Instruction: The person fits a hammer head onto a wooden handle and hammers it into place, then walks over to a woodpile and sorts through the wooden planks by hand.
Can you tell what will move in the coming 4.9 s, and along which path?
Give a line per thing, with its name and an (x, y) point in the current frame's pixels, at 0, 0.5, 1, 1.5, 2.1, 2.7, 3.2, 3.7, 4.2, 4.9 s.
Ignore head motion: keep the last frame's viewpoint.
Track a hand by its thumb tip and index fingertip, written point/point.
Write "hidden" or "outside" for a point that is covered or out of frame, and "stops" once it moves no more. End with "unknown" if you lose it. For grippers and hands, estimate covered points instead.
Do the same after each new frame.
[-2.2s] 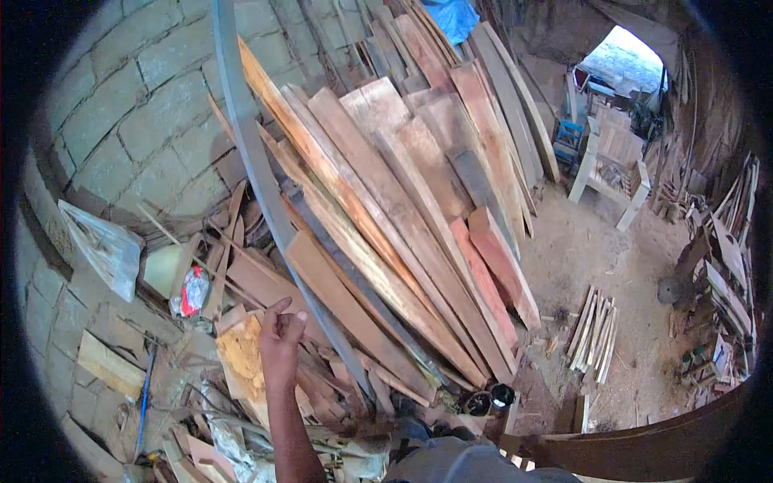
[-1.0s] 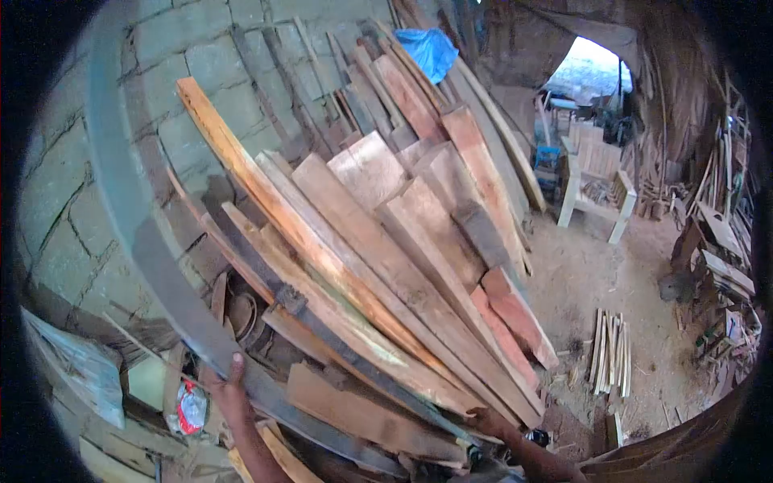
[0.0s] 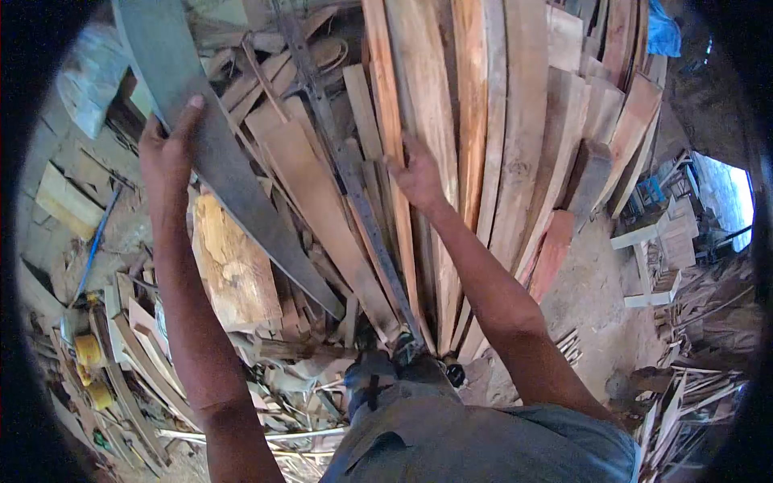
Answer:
long grey-blue plank: (211, 145) (212, 165) (167, 136) (167, 221) stops
long orange-brown batten: (386, 109) (390, 125) (390, 125) (379, 75) (347, 103) (328, 144) (221, 213) (221, 217) (223, 176) (142, 164)
long thin wooden strip: hidden hidden hidden (377, 129) (317, 115) (261, 165) (182, 228) (178, 225) (121, 111) (106, 156)
long pale rough-edged plank: (429, 109) (430, 117) (569, 138) (509, 93) (505, 109) (499, 121) stops
left hand: (198, 98)/(186, 103) (206, 100)/(149, 90) (322, 117)/(270, 76) (406, 82)/(377, 78) (380, 110)/(351, 104) (252, 28)/(224, 21) (159, 17)/(131, 18) unknown
right hand: (388, 158)/(405, 131) (412, 126)/(437, 83) (548, 171)/(570, 149) (490, 130)/(536, 121) (513, 101)/(543, 90) stops

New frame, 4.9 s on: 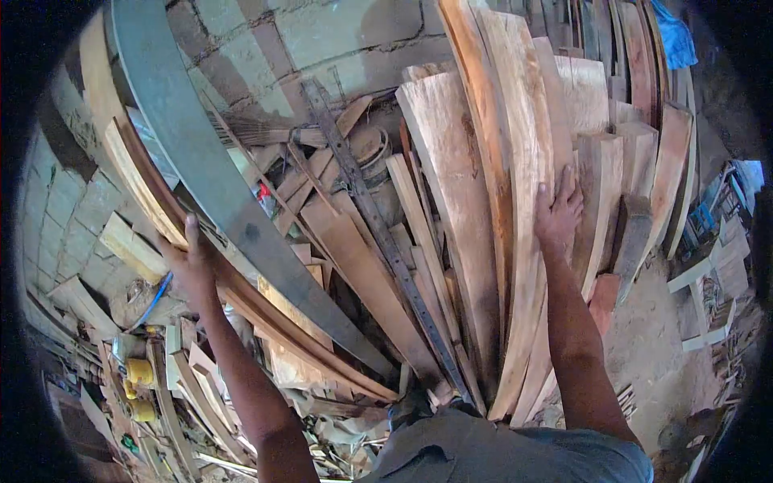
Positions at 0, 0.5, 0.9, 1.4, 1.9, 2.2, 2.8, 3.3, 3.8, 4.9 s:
long orange-brown batten: (211, 260) (232, 214) stops
long thin wooden strip: (175, 229) (183, 325) (239, 353) stops
dark curved metal bar with holes: (372, 217) (372, 217) (372, 217) (372, 217) (372, 217) (351, 264) (325, 243) stops
flat brown board: (368, 284) (368, 284) (368, 284) (368, 284) (368, 284) (323, 297) (324, 268) stops
pale squared timber length: (423, 242) (423, 242) (423, 242) (423, 242) (423, 242) (423, 242) (423, 242) (423, 242) (423, 242) (354, 308)
short thick brown wood piece: hidden hidden hidden hidden (435, 279) (429, 292) (433, 301) (432, 298) (434, 318) (445, 320)
left hand: (190, 218)/(169, 228) (281, 260)/(229, 261) (424, 232)/(407, 219) (426, 248)/(405, 223) (432, 255)/(416, 232) (415, 276)/(408, 253) (421, 297)/(407, 279) (433, 303)/(420, 288) (444, 338)/(438, 316) (381, 300)/(375, 298)
right hand: (541, 186)/(570, 167) (542, 187)/(568, 167) (543, 186)/(566, 167) (545, 189)/(569, 174) (544, 189)/(576, 173) (542, 191)/(575, 176) (544, 186)/(572, 171) (546, 186)/(568, 169) (462, 305)/(470, 285) (439, 328)/(447, 303)

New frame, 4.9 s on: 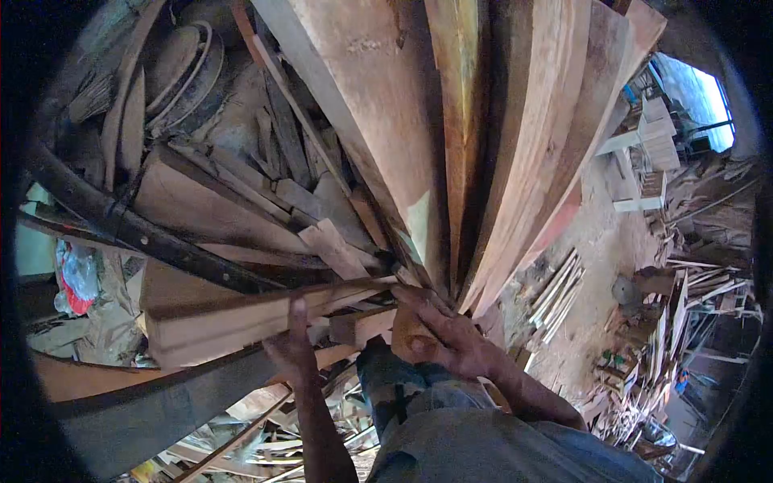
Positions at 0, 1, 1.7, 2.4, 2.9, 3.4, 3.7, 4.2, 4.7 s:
pale squared timber length: (260, 320) (241, 343) stops
short thick brown wood piece: (413, 326) (459, 294) (481, 316) (484, 320) (486, 323) (490, 325) (487, 328) (448, 338) (407, 346)
grey square wooden stick: (287, 139) (307, 213) (390, 267) (397, 270) (424, 280) (433, 287) (446, 295) (451, 345) (415, 330)
left hand: (290, 306)/(279, 301) (296, 194)/(287, 178) (365, 285)/(359, 265) (363, 275)/(364, 252) (361, 314)/(389, 288) (390, 321)/(389, 285) (416, 322)/(402, 293) (443, 359)/(438, 328) (301, 151)/(294, 153)
right hand: (410, 346)/(403, 292) (415, 350)/(409, 303) (435, 373)/(430, 322) (442, 373)/(430, 329) (443, 371)/(434, 328) (445, 376)/(436, 330) (443, 379)/(439, 321) (435, 379)/(458, 295) (426, 371)/(434, 327)

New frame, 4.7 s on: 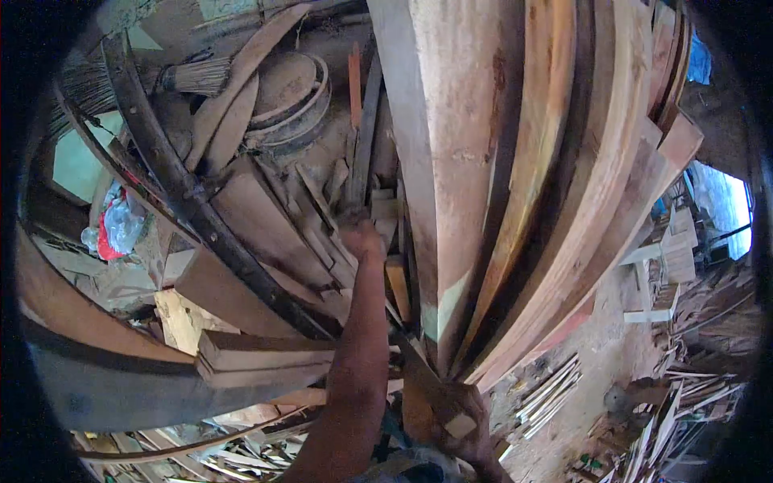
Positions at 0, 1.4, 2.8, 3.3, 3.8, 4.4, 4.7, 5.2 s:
short thick brown wood piece: (419, 405) (406, 410) (404, 428) (415, 423) (411, 423) (410, 404) (415, 397) (393, 370)
grey square wooden stick: (435, 392) (456, 414) (467, 404) (441, 393) (450, 393) (427, 368) (419, 369) (395, 343)
left hand: (366, 211)/(358, 210) (352, 243)/(341, 249) (391, 312)/(381, 301) (395, 205)/(393, 186) (398, 265)/(386, 256) (386, 265)/(380, 255) (355, 233)/(341, 220) (453, 362)/(455, 327)
right hand: (430, 429)/(447, 395) (428, 424)/(449, 396) (439, 447)/(461, 405) (434, 444)/(450, 400) (435, 443)/(451, 399) (421, 412)/(435, 367) (412, 409)/(432, 365) (407, 394)/(417, 360)

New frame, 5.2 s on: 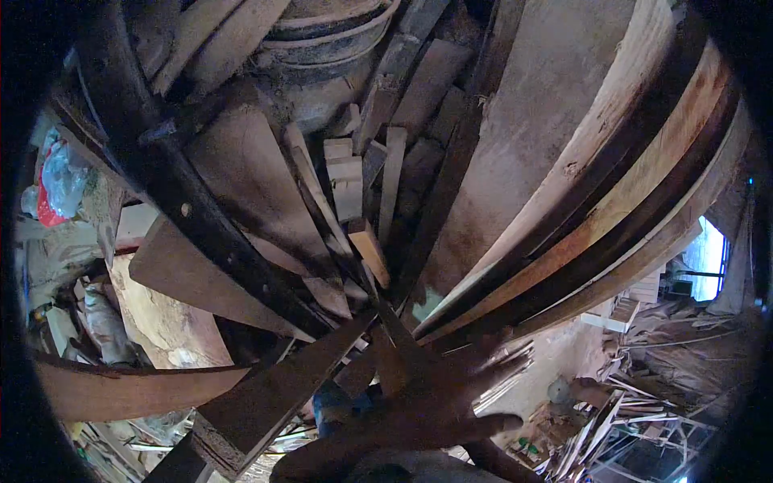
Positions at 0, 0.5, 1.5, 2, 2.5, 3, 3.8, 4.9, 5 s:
short thick brown wood piece: (389, 362) (363, 351) hidden hidden hidden (372, 352) stops
grey square wooden stick: (408, 344) (383, 327) hidden hidden hidden hidden (366, 318) stops
left hand: (503, 396)/(505, 355) (462, 382)/(454, 345) (565, 255)/(563, 181) unknown
right hand: (423, 407)/(430, 365) (417, 356)/(414, 324) outside outside unknown

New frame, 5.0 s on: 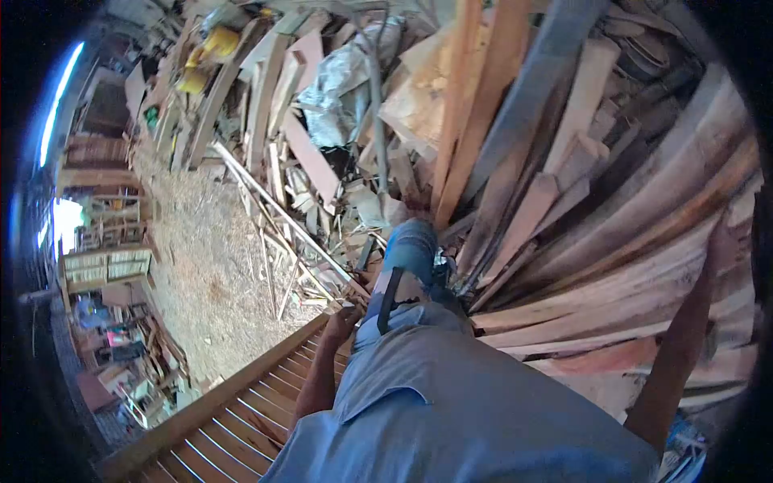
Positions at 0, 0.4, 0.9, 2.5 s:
left hand: (359, 314)/(358, 313) (321, 337)/(318, 333) (273, 353)/(259, 343) (234, 317)/(237, 318)
right hand: (728, 205)/(752, 216) (707, 233)/(720, 224) (487, 312)/(490, 309) (325, 193)/(329, 190)

